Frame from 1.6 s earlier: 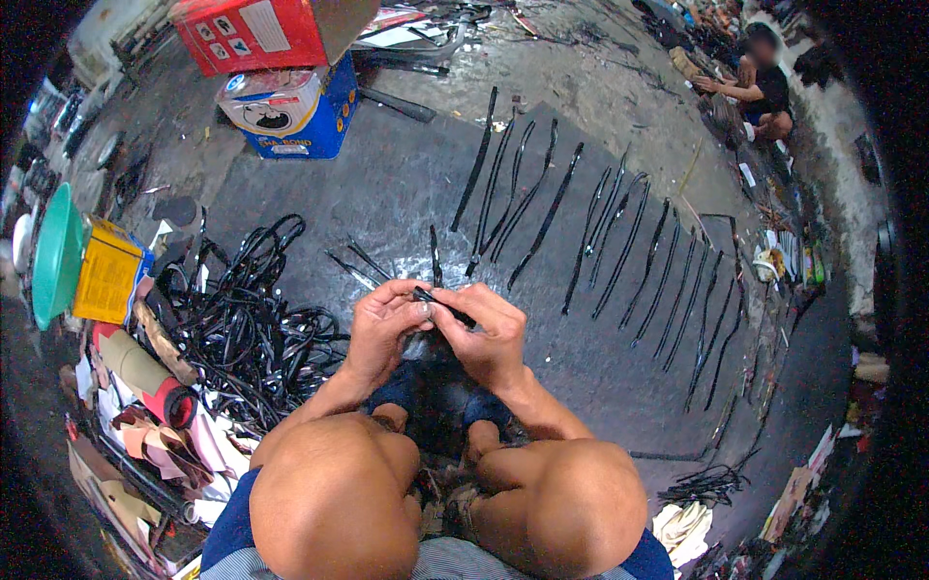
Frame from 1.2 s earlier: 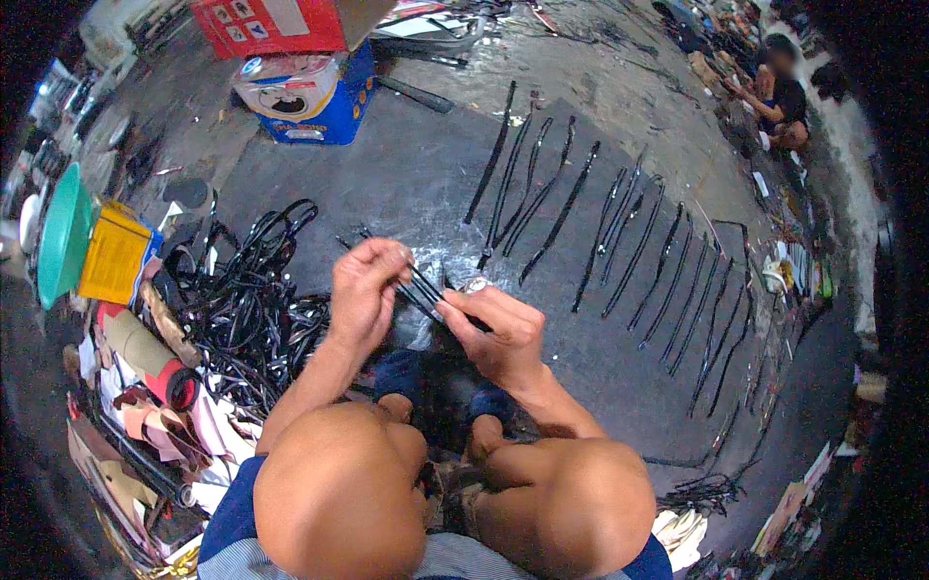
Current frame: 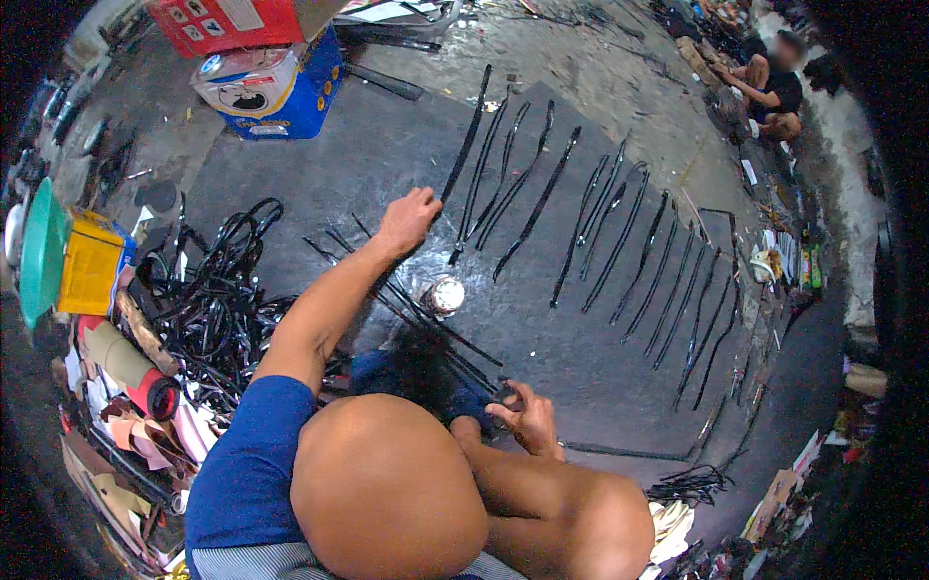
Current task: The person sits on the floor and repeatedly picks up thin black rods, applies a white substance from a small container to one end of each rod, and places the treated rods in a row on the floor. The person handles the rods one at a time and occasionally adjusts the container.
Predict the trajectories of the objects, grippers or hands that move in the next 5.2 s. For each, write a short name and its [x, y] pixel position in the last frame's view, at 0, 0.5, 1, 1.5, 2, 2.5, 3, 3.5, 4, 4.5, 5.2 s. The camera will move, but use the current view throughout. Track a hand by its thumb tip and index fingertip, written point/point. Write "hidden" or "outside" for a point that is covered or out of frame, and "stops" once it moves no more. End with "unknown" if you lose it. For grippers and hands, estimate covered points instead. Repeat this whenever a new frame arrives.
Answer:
thin black strip: [469, 136] [472, 133] [458, 147] [410, 295] [399, 305] [347, 281] [397, 323] [388, 301] hidden hidden hidden
thin black strip: [478, 171] [478, 171] [478, 171] [478, 171] [478, 171] [478, 171] [478, 171] [478, 171] [484, 166] [469, 159] [385, 208]
thin black strip: [502, 177] [502, 177] [502, 177] [502, 177] [502, 177] [502, 177] [502, 177] [502, 177] [503, 177] [484, 157] [596, 300]
left hand: [428, 220]/[432, 205] [446, 208]/[446, 196] [417, 199]/[417, 192] [367, 293]/[365, 283] [355, 302]/[352, 288] [263, 217]/[266, 217] [301, 216]/[299, 224] [440, 228]/[454, 218] [471, 246]/[474, 243] [445, 205]/[442, 193] [300, 140]/[308, 141]
right hand: [495, 403]/[508, 386] [509, 374]/[516, 358] [512, 343]/[518, 325] [377, 317]/[376, 279] [366, 311]/[369, 296] [414, 345]/[418, 333] [507, 419]/[510, 416] [500, 385]/[504, 377] [513, 386]/[517, 380] [527, 335]/[532, 322] [709, 325]/[707, 311]

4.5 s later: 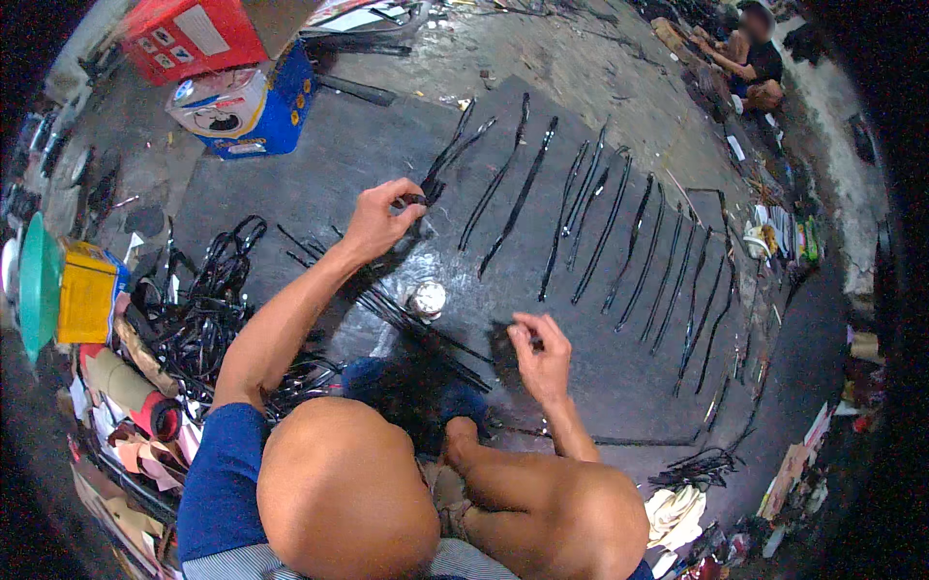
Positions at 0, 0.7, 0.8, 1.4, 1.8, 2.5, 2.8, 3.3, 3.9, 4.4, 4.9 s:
thin black strip: [440, 159] [354, 216] [337, 217] [425, 314] [384, 307] [381, 323] [340, 297] [400, 348] [402, 334] hidden hidden
thin black strip: [453, 157] [575, 293] [615, 344] [605, 436] [605, 436] [605, 436] [605, 436] [605, 436] [590, 408] [485, 407] [428, 367]
left hand: [421, 208]/[417, 196] [267, 159]/[275, 158] [241, 151]/[249, 151] [432, 264]/[435, 254] [358, 269]/[354, 264] [338, 264]/[343, 258] [244, 214]/[248, 211] [293, 255]/[294, 262] [330, 262]/[317, 237] [466, 335]/[468, 326] [436, 299]/[436, 290]
right hand: [514, 331]/[518, 319] [697, 309]/[694, 295] [729, 355]/[726, 338] [494, 327]/[520, 276] [369, 302]/[375, 274] [381, 311]/[383, 298] [462, 357]/[465, 348] [536, 432]/[539, 432] [523, 377]/[532, 366] [466, 350]/[467, 344] [437, 335]/[445, 316]

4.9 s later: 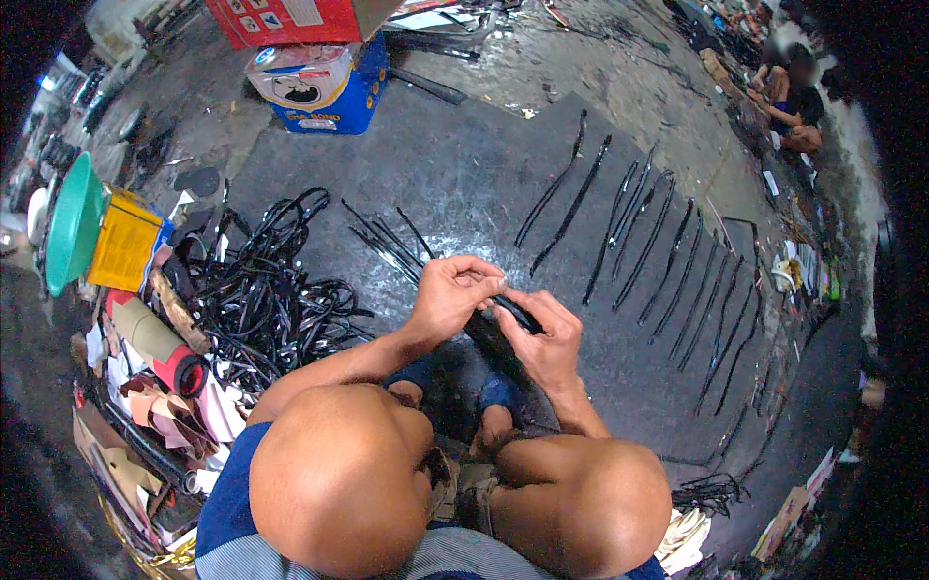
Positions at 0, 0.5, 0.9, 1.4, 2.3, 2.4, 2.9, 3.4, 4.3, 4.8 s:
thin black strip: [520, 315] [531, 310] [460, 282] [459, 316] hidden hidden hidden hidden hidden hidden
thin black strip: [573, 206] [573, 206] [573, 206] [573, 206] [582, 217] [590, 235] [553, 324] [536, 313] [468, 281] [445, 310]
left hand: [500, 281]/[499, 274] [493, 281]/[494, 280] [387, 199]/[389, 199] [351, 206]/[353, 212] [470, 278]/[477, 260] [499, 303]/[509, 285] [527, 306]/[528, 308] [511, 294]/[510, 296] [411, 208]/[412, 210] [355, 207]/[355, 212]
right hand: [500, 312]/[510, 294] [503, 299]/[508, 291] [521, 349]/[528, 344] [547, 417]/[551, 413] [567, 286]/[575, 289] [592, 303]/[601, 305] [529, 324]/[542, 309] [518, 312]/[530, 293] [521, 344]/[526, 336] [543, 411]/[547, 405]

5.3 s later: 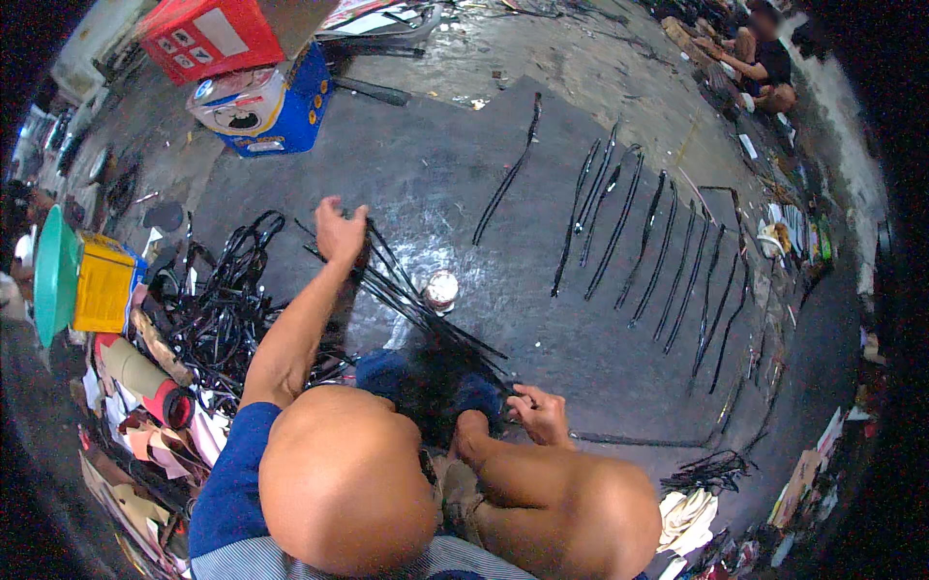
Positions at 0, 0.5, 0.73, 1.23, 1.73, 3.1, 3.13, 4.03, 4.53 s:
thin black strip: [514, 168] [511, 160] [503, 163] [505, 268] [479, 300] [419, 331] [419, 330] hidden hidden
thin black strip: [570, 220] [570, 220] [570, 220] [570, 220] [570, 220] [570, 220] [570, 220] [540, 217] [496, 283]
left hand: [356, 210]/[341, 202] [473, 244]/[478, 240] [502, 244]/[510, 232] [495, 289]/[490, 280] [461, 285]/[466, 274] [328, 251]/[326, 258] [326, 251]/[324, 258] [455, 288]/[463, 265] [453, 290]/[453, 278]
right hand: [512, 399]/[516, 388] [531, 357]/[539, 345] [529, 309]/[542, 289] [493, 307]/[505, 286] [471, 300]/[478, 286] [516, 409]/[527, 411] [516, 403]/[532, 407] [515, 277]/[519, 282] [459, 306]/[473, 272]

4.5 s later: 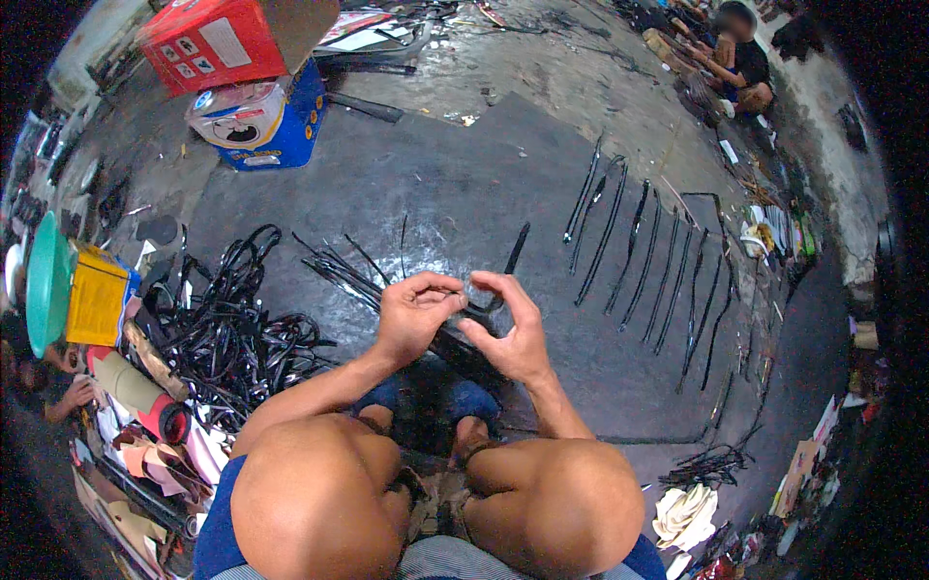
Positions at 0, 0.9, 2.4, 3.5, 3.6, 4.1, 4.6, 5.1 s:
thin black strip: [501, 290] [469, 298] [517, 377] [420, 335] hidden hidden hidden hidden
thin black strip: [607, 233] [607, 233] [607, 233] [607, 233] [607, 233] [631, 242] [574, 328] [466, 317]
left hand: [459, 298]/[459, 286] [437, 282]/[441, 278] [478, 386]/[493, 365] [385, 326]/[380, 320] [384, 329]/[380, 320] [399, 321]/[404, 300] [480, 320]/[486, 301] [454, 300]/[454, 294]
right hand: [466, 312]/[479, 280] [447, 298]/[454, 282] [523, 387]/[528, 379] [548, 380]/[559, 382] [568, 341]/[576, 347] [587, 299]/[592, 304] [555, 327]/[557, 318] [460, 319]/[469, 301]

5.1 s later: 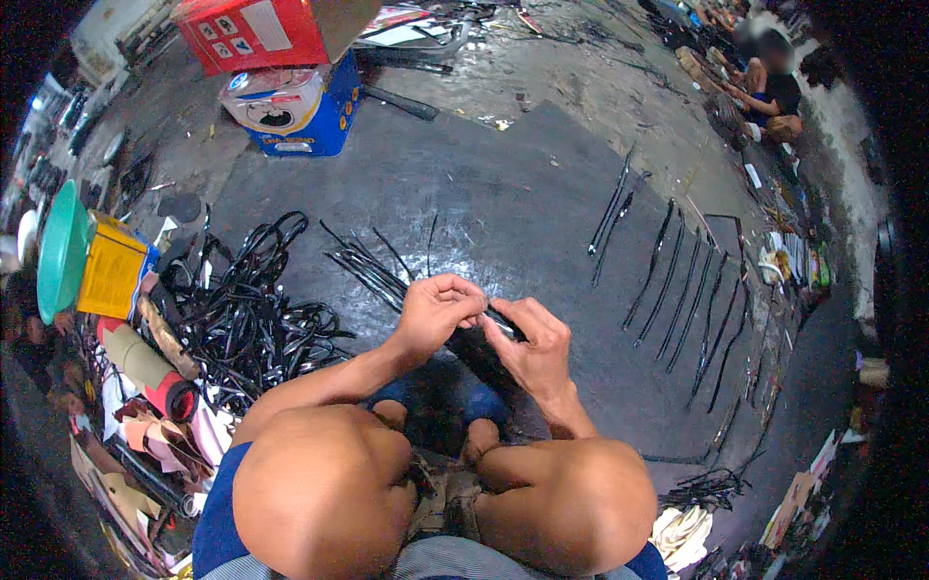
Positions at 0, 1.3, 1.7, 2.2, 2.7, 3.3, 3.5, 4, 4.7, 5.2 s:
thin black strip: [501, 319] [441, 333] hidden hidden hidden hidden hidden hidden hidden hidden
thin black strip: [611, 229] [611, 229] [625, 225] [622, 218] [571, 302] [492, 306] [486, 303] [483, 308] [412, 289] [429, 341]
left hand: [480, 302]/[480, 296] [337, 239]/[338, 244] [339, 242]/[326, 238] [396, 256]/[393, 244] [492, 349]/[496, 331] [460, 281]/[456, 278] [457, 282]/[454, 277] [454, 281]/[456, 275] [325, 201]/[328, 200] [328, 244]/[327, 250]
right hand: [486, 321]/[496, 304] [531, 413]/[542, 415] [581, 292]/[591, 297] [591, 277]/[597, 268] [507, 336]/[498, 329] [460, 307]/[472, 286] [462, 307]/[471, 286] [464, 302]/[470, 293] [505, 361]/[511, 352] [540, 419]/[542, 418]

